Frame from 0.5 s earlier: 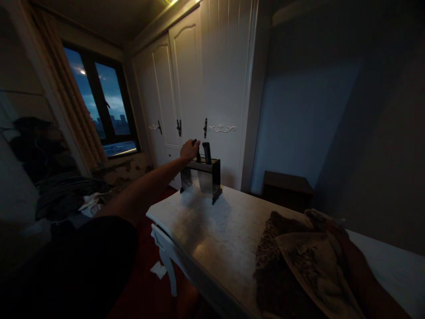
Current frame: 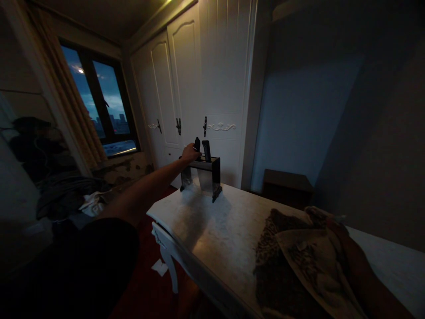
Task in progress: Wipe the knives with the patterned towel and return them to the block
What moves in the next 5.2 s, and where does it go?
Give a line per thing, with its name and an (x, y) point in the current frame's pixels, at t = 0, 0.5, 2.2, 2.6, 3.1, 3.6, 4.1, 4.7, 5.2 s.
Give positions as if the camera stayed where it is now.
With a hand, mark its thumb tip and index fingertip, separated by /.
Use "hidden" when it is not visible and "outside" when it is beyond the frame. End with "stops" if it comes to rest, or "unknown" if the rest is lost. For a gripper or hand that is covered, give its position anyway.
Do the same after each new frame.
brown and cream patterned towel: (299, 264) hidden (303, 272) (306, 274) stops
left hand: (201, 154)/(198, 149) (200, 158)/(199, 154) (268, 219)/(268, 223) (284, 227)/(284, 231) (279, 224)/(278, 229) stops

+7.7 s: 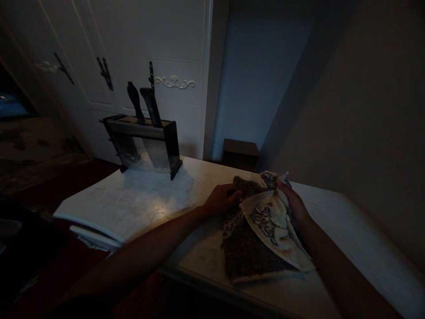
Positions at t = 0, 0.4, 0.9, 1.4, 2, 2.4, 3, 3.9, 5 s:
brown and cream patterned towel: (262, 229) (262, 229) (261, 229) (261, 229) (259, 229) (261, 227) (264, 226) (294, 216) (309, 219)
left hand: (241, 193)/(240, 198) (241, 192)/(239, 198) (241, 193)/(240, 198) (241, 193)/(240, 198) (241, 193)/(239, 198) (240, 192)/(239, 198) (233, 188)/(232, 193) (227, 182)/(225, 187) (122, 141)/(124, 148)
right hand: (276, 181)/(267, 182) (276, 182)/(268, 183) (276, 183)/(268, 181) (276, 182)/(269, 182) (275, 181)/(269, 180) (286, 179)/(276, 178) (286, 180)/(280, 183) (252, 205)/(255, 192) (271, 204)/(270, 196)

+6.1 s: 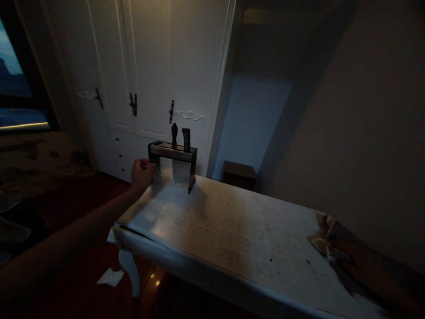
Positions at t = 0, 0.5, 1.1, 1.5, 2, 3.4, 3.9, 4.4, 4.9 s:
cleaver with black handle: (187, 150) (187, 150) (187, 150) (187, 150) (187, 150) (186, 147) (189, 116) (264, 151) (283, 202)
brown and cream patterned towel: (342, 253) (306, 242) (291, 234) (294, 238) (294, 240) (294, 240) (294, 241) (280, 242) (268, 248)
left hand: (154, 165)/(149, 162) (183, 144)/(180, 132) (191, 146)/(186, 137) (187, 150)/(181, 138) (168, 149)/(164, 141) (190, 137)/(184, 136) (197, 95)/(189, 86) (255, 128)/(243, 121) (273, 204)/(263, 196)
right hand: (342, 258)/(330, 248) (285, 233)/(280, 230) (264, 222)/(260, 218) (265, 223)/(260, 218) (265, 224)/(260, 218) (264, 223)/(261, 219) (264, 224)/(260, 218) (274, 212)/(273, 206) (295, 209)/(282, 209)

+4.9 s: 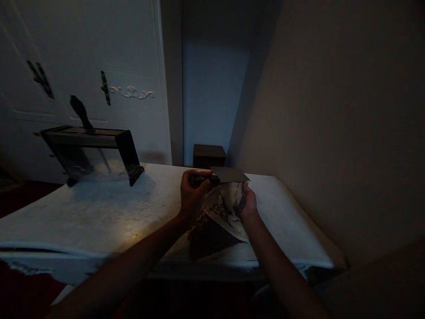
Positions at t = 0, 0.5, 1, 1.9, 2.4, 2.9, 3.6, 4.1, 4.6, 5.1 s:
cleaver with black handle: (221, 176) (224, 176) (215, 183) (212, 172) (202, 182) (203, 176) (198, 170) (193, 167) (198, 168) (206, 182)
left hand: (209, 181)/(200, 175) (205, 203)/(207, 191) (196, 200)/(198, 193) (207, 195)/(201, 198) (202, 195)/(196, 197) (199, 192)/(186, 198) (196, 186)/(185, 193) (192, 178)/(189, 188) (193, 186)/(188, 184) (196, 199)/(196, 192)
right hand: (241, 180)/(231, 182) (234, 182)/(230, 185) (240, 182)/(235, 180) (224, 181)/(235, 167) (208, 175)/(202, 163) (218, 174)/(218, 164) (208, 180)/(209, 179) (208, 178)/(209, 178) (235, 170)/(238, 169) (223, 171)/(225, 162)

